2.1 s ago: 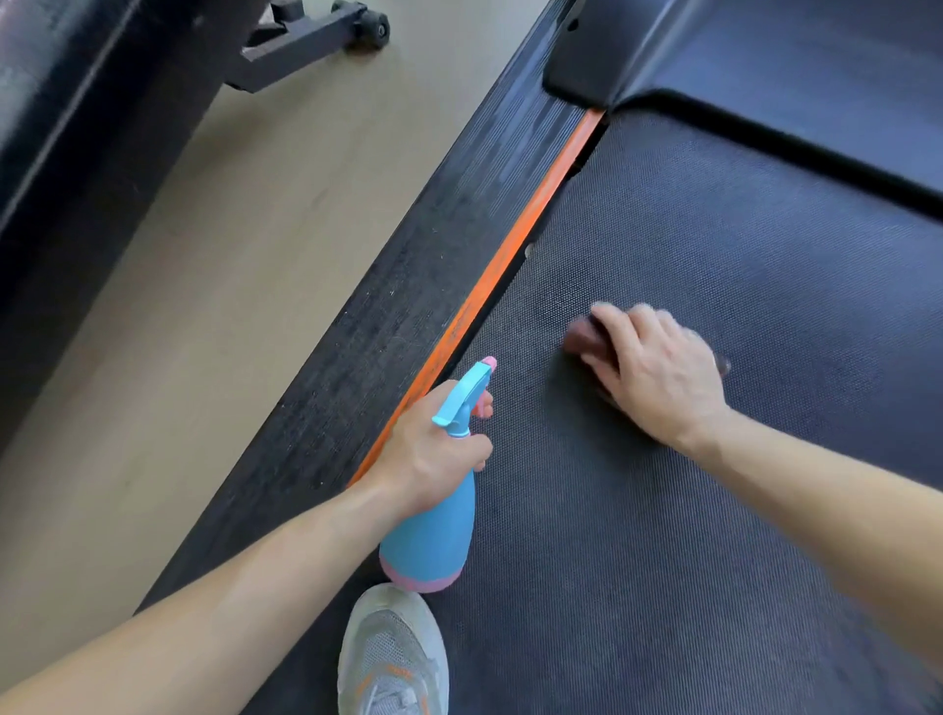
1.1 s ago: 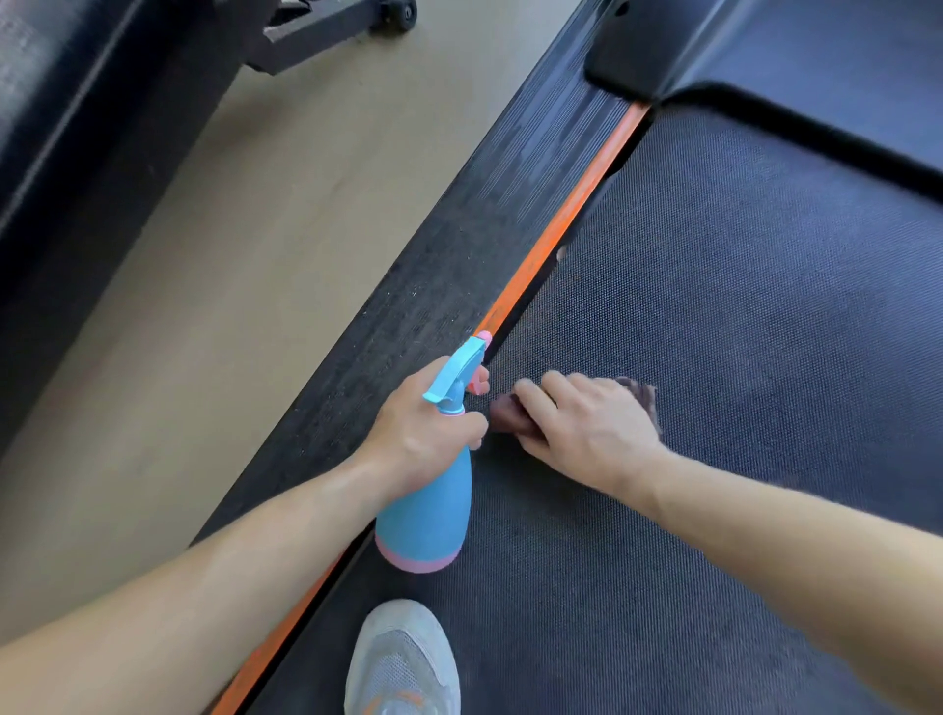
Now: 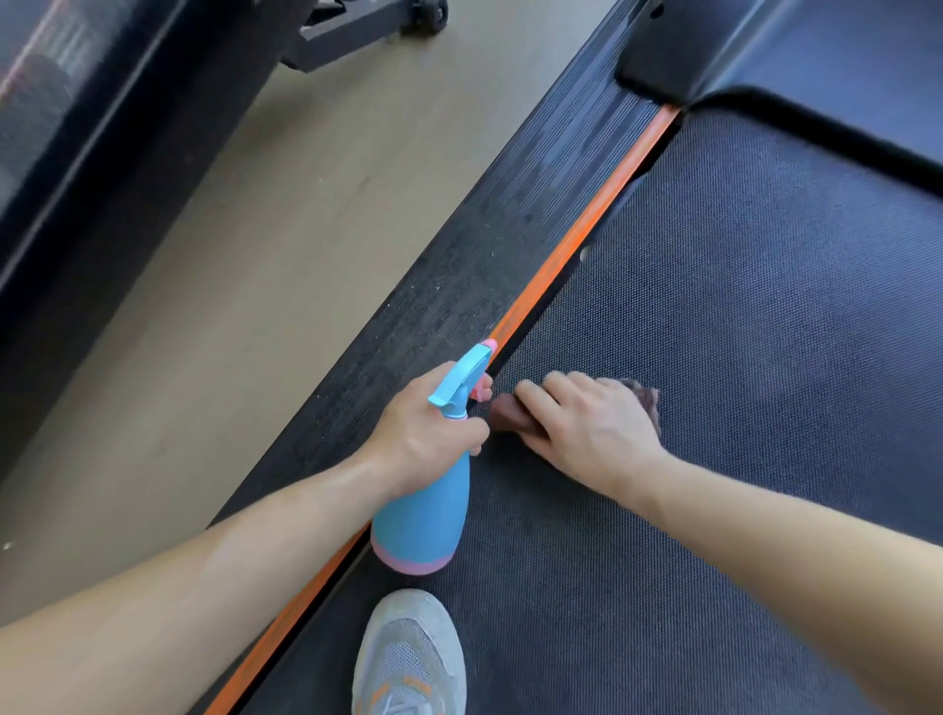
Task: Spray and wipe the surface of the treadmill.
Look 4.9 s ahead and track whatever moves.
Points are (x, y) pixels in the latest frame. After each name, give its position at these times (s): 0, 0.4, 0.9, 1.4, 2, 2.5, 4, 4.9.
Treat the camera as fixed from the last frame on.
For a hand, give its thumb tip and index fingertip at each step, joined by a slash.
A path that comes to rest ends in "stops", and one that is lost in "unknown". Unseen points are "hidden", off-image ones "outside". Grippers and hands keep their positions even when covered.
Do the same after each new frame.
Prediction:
blue and pink spray bottle: (430, 486) (414, 564) (399, 574) (399, 516) (437, 483) (520, 422) (687, 631) (644, 617)
brown cloth: (560, 410) (610, 485) (614, 343) (572, 346) (637, 312) (738, 360) (835, 714) outside
left hand: (481, 439)/(492, 385) (466, 506)/(480, 447) (450, 512)/(476, 457) (445, 466)/(467, 418) (484, 432)/(525, 357) (581, 385)/(617, 335) (798, 654)/(823, 625) (725, 629)/(754, 620)
right hand: (524, 424)/(537, 395) (575, 496)/(579, 460) (576, 340)/(602, 310) (540, 351)/(558, 326) (604, 309)/(630, 288) (701, 352)/(725, 336) (787, 668)/(838, 670) (828, 683)/(869, 685)

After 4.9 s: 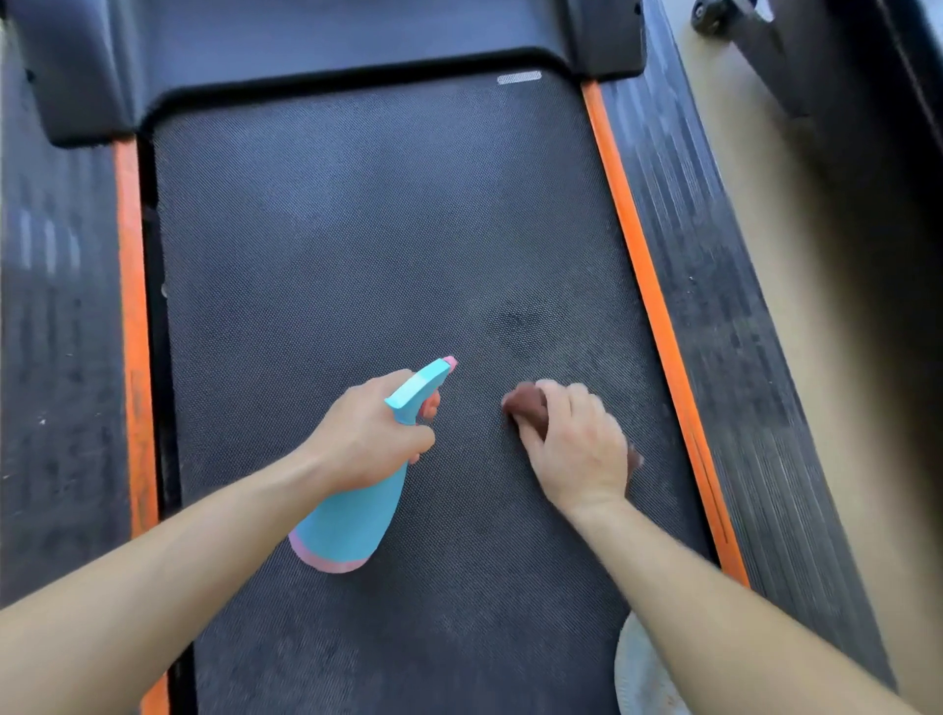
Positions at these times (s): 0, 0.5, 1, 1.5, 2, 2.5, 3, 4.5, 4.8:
blue and pink spray bottle: (367, 489) (311, 451) (249, 499) (220, 540) (184, 579) (188, 571) (231, 545) (374, 477) (387, 472)
brown cloth: (557, 425) (471, 434) (455, 404) (426, 407) (394, 364) (370, 366) (447, 348) (585, 296) (629, 469)
left hand: (419, 444)/(431, 422) (358, 402)/(377, 354) (291, 441)/(321, 367) (263, 483)/(296, 420) (228, 502)/(253, 434) (220, 499)/(249, 432) (275, 484)/(308, 421) (426, 435)/(455, 388) (439, 433)/(474, 388)
right hand: (523, 411)/(546, 389) (435, 440)/(450, 415) (419, 408)/(441, 387) (388, 405)/(412, 391) (352, 362)/(381, 346) (323, 374)/(352, 353) (406, 353)/(431, 333) (555, 283)/(584, 283) (601, 445)/(627, 436)

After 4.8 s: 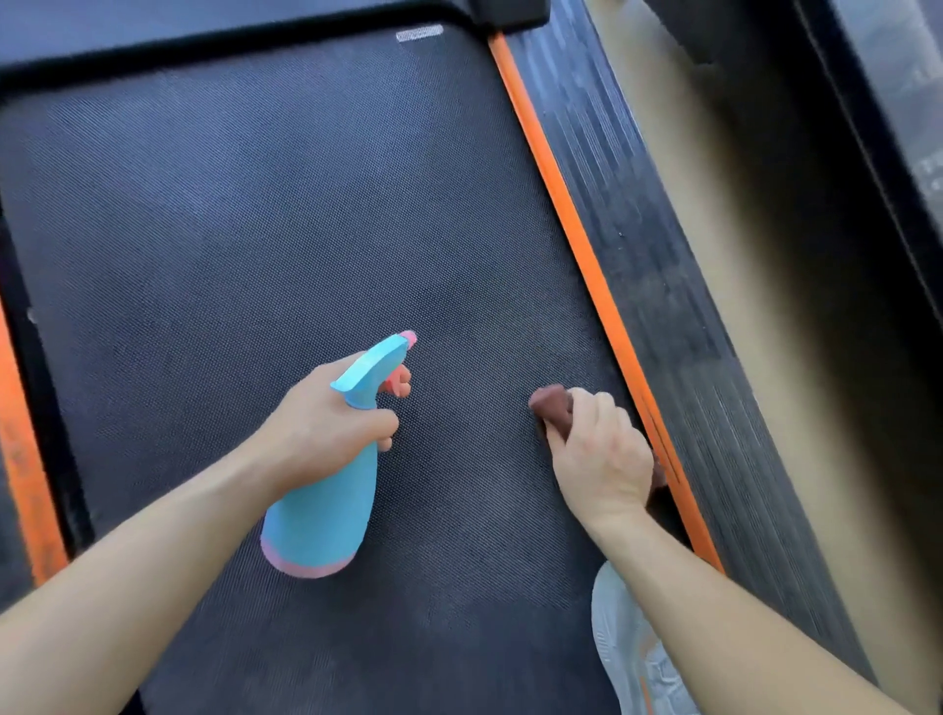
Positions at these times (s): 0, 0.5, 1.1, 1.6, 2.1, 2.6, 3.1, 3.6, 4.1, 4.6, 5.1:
blue and pink spray bottle: (332, 484) (344, 469) (350, 480) (360, 481) (342, 463) (350, 467) (441, 469) (455, 563) (471, 645) (441, 669) (410, 608)
brown cloth: (584, 433) (598, 398) (609, 412) (572, 392) (528, 222) (532, 224) (590, 490) (584, 479) (610, 610) (612, 596) (587, 432)
left hand: (384, 432)/(414, 379) (398, 421)/(429, 358) (403, 433)/(444, 366) (419, 432)/(445, 383) (398, 416)/(411, 370) (405, 418)/(430, 364) (501, 418)/(519, 383) (520, 519)/(531, 481) (530, 592)/(538, 562) (499, 611)/(509, 560) (461, 542)/(474, 500)
right hand: (553, 414)/(578, 401) (572, 380)/(597, 368) (581, 393)/(606, 392) (541, 383)/(567, 365) (510, 199)/(522, 196) (505, 211)/(523, 208) (556, 467)/(581, 462) (546, 460)/(574, 452) (576, 603)/(593, 567) (576, 579)/(595, 543) (554, 415)/(582, 399)

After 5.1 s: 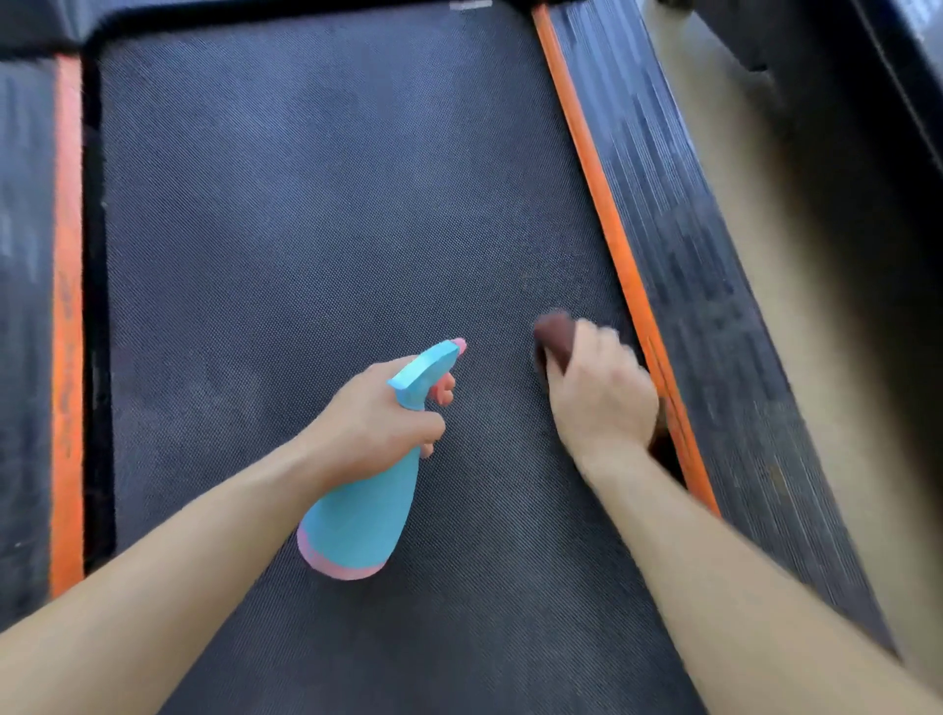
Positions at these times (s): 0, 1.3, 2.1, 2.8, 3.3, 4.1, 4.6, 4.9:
blue and pink spray bottle: (373, 484) (384, 502) (392, 515) (324, 565) (294, 603) (297, 582) (281, 585) (259, 605)
brown cloth: (586, 372) (596, 395) (609, 493) (548, 509) (518, 499) (497, 450) (503, 520) (443, 360)
left hand: (433, 430)/(454, 397) (450, 450)/(467, 412) (452, 463)/(477, 433) (397, 511)/(417, 465) (364, 543)/(390, 495) (358, 523)/(378, 482) (337, 529)/(372, 461) (316, 531)/(350, 470)
right hand: (554, 349)/(585, 338) (557, 386)/(581, 382) (568, 478)/(592, 463) (504, 505)/(527, 481) (477, 505)/(495, 478) (448, 447)/(471, 426) (459, 526)/(477, 501) (392, 349)/(421, 330)

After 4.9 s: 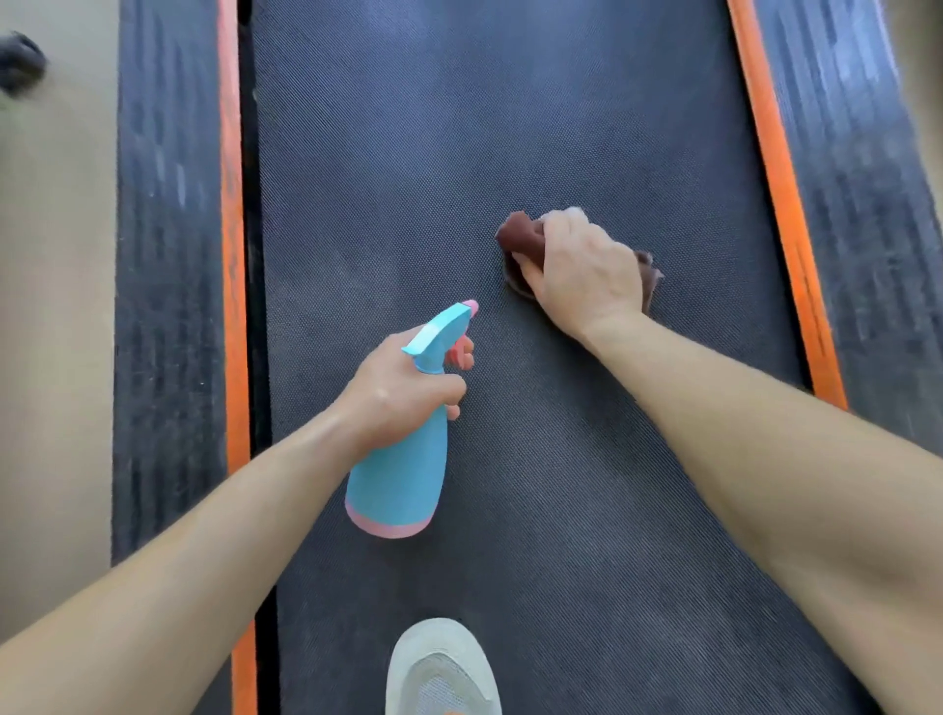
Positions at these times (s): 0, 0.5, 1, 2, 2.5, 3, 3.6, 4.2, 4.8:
blue and pink spray bottle: (407, 447) (392, 457) (365, 472) (315, 497) (327, 489) (336, 475) (345, 486) (369, 565) (325, 558)
brown cloth: (566, 262) (557, 341) (550, 342) (508, 298) (510, 328) (505, 308) (528, 333) (597, 501) (491, 306)
left hand: (455, 394)/(488, 343) (438, 407)/(466, 361) (411, 419)/(434, 365) (356, 440)/(383, 373) (370, 436)/(386, 396) (376, 419)/(397, 375) (389, 429)/(414, 379) (417, 507)/(433, 475) (359, 494)/(380, 418)
right hand: (518, 246)/(545, 232) (511, 337)/(535, 321) (487, 330)/(515, 315) (461, 301)/(473, 266) (451, 316)/(488, 306) (448, 290)/(483, 284) (473, 314)/(506, 310) (556, 476)/(574, 455) (441, 275)/(473, 261)

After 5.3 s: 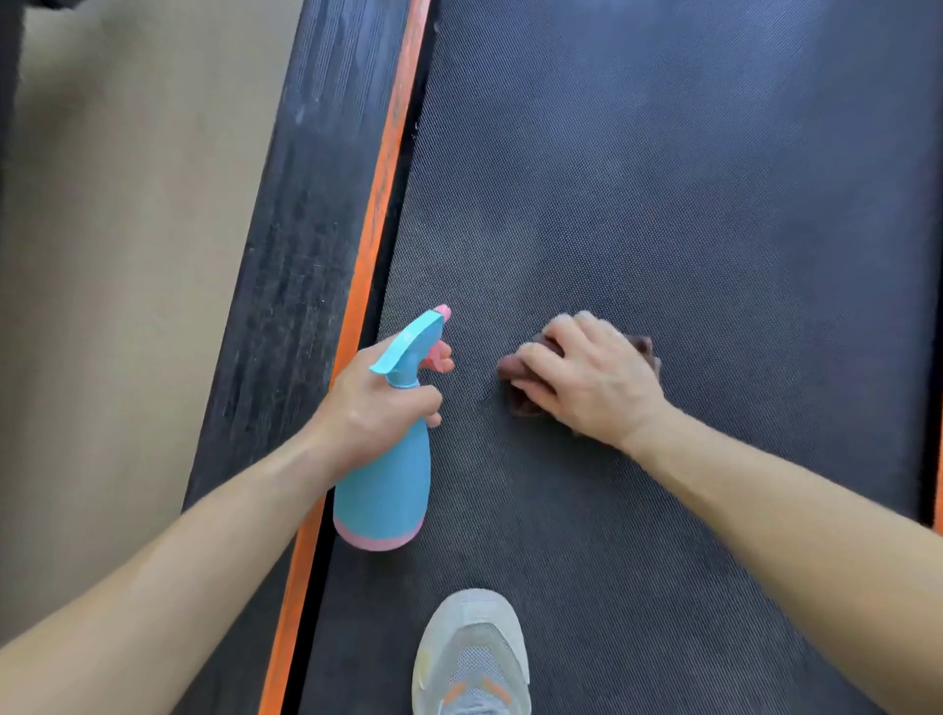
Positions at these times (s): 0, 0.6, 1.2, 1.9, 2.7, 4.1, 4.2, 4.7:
blue and pink spray bottle: (389, 457) (363, 469) (327, 476) (310, 457) (299, 464) (316, 449) (306, 450) (309, 445)
brown cloth: (575, 376) (537, 366) (485, 337) (474, 275) (438, 288) (451, 280) (450, 258) (461, 249)
left hand: (428, 403)/(457, 319) (407, 418)/(427, 366) (360, 422)/(384, 337) (337, 396)/(352, 339) (327, 403)/(339, 365) (346, 388)/(364, 341) (340, 389)/(359, 325) (338, 381)/(357, 303)
right hand: (518, 366)/(539, 351) (478, 364)/(502, 348) (427, 339)/(452, 321) (416, 272)/(440, 256) (391, 291)/(409, 273) (397, 275)/(411, 259) (398, 246)/(415, 233) (409, 237)/(428, 224)

